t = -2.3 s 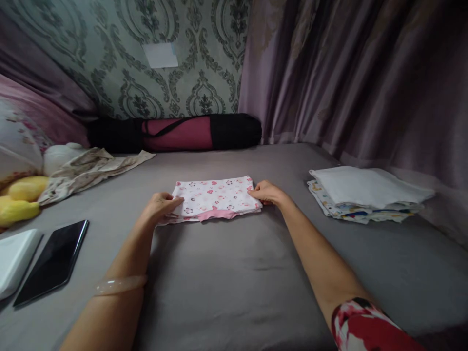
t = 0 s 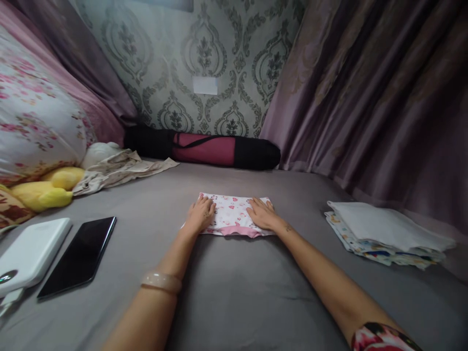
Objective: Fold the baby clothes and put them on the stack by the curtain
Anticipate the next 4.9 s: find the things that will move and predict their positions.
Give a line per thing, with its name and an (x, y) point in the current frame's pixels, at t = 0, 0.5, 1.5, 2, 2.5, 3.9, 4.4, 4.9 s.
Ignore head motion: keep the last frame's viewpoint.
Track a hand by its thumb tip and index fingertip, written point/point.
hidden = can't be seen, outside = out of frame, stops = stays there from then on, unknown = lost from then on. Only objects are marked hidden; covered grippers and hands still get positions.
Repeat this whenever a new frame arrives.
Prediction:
white and pink patterned baby garment: (232, 214) (232, 214) (232, 214) (232, 214) (232, 214) (234, 215) (235, 217) (250, 217)
left hand: (214, 204)/(215, 203) (191, 200)/(194, 192) unknown
right hand: (247, 209)/(249, 200) (224, 212)/(227, 202) (192, 208)/(200, 195) (220, 202)/(221, 196) (231, 209)/(232, 201) (272, 212)/(269, 212) (266, 218)/(265, 214) (284, 216)/(282, 210)

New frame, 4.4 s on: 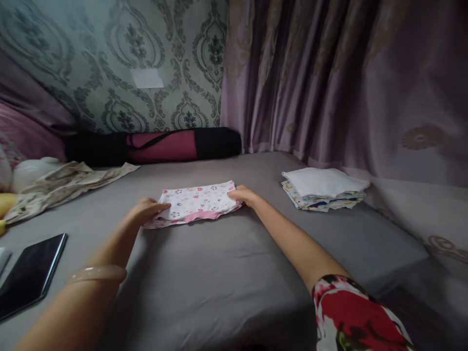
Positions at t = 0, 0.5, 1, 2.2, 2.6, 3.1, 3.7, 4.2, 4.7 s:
white and pink patterned baby garment: (197, 204) (208, 199) (294, 177) (324, 180) stops
right hand: (228, 198)/(227, 196) (239, 192)/(236, 187) (328, 177)/(325, 170) (359, 178)/(357, 176) (324, 168)/(325, 170) (321, 170)/(323, 170) (308, 177)/(310, 173) (222, 194)/(228, 187) (172, 212)/(178, 202)

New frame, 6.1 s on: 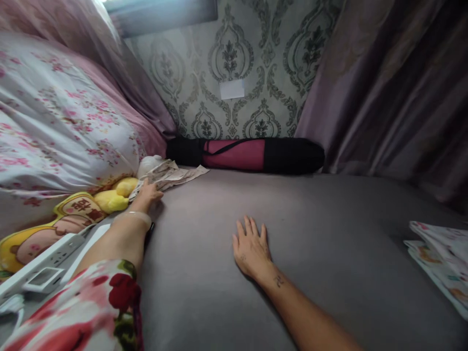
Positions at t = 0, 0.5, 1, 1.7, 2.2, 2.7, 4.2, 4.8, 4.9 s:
cream long-sleeved baby shirt: (170, 175) (174, 175) (202, 202) (271, 208) (266, 212) (276, 246) (281, 236) (304, 242) (299, 242)
left hand: (160, 195)/(160, 191) (165, 192)/(164, 192) (216, 185)/(219, 181) (273, 176)/(275, 157) (234, 166)/(239, 146) (240, 200)/(241, 202) (248, 206)/(247, 206) (254, 198)/(253, 199) (261, 204)/(256, 207)
right hand: (235, 236)/(238, 221) (235, 236)/(238, 221) (237, 236)/(239, 223) (253, 215)/(249, 214) (282, 202)/(272, 203) (291, 222)/(291, 223) (313, 202)/(312, 204) (353, 205)/(349, 201) (336, 209)/(335, 208)

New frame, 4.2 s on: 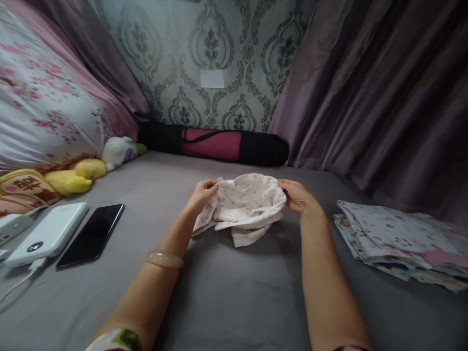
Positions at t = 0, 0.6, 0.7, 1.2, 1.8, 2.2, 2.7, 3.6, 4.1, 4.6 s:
cream long-sleeved baby shirt: (244, 207) (257, 206) (255, 208) (249, 222) (248, 220) (249, 216) (250, 204) (253, 187) (238, 213) (260, 212)
left hand: (220, 186)/(220, 187) (224, 175)/(224, 178) (230, 182)/(226, 186) (230, 204)/(227, 206) (234, 206)/(229, 202) (225, 197)/(221, 202) (201, 162)/(203, 160) (198, 138)/(197, 145) (227, 166)/(219, 168) (231, 161)/(221, 169)
right hand: (272, 183)/(271, 184) (294, 180)/(294, 179) (286, 186)/(287, 187) (271, 208)/(272, 209) (271, 209)/(269, 207) (278, 202)/(276, 202) (300, 176)/(296, 172) (311, 162)/(304, 154) (299, 181)/(285, 169) (310, 160)/(303, 156)

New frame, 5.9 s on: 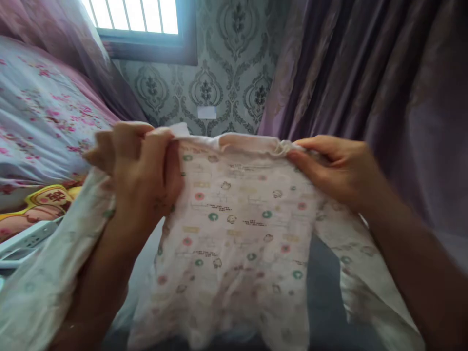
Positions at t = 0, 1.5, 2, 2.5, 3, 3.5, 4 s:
cream long-sleeved baby shirt: (234, 239) (227, 227) (228, 220) stops
left hand: (171, 157)/(171, 143) (212, 188)/(210, 188) (249, 197)/(252, 196) (253, 200)/(253, 196) stops

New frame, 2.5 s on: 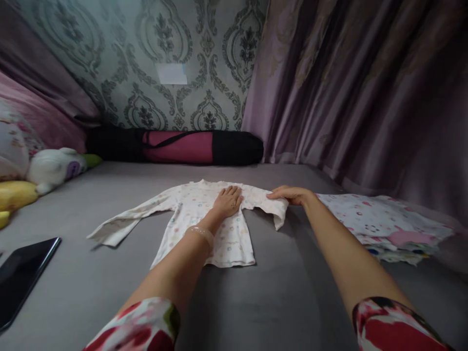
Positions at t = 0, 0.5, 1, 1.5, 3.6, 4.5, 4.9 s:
left hand: (242, 198)/(241, 190) (242, 198)/(241, 190) (243, 198)/(241, 190) (243, 199)/(241, 190) (114, 214)/(118, 212) (105, 208)/(98, 201) (105, 207)/(107, 200)

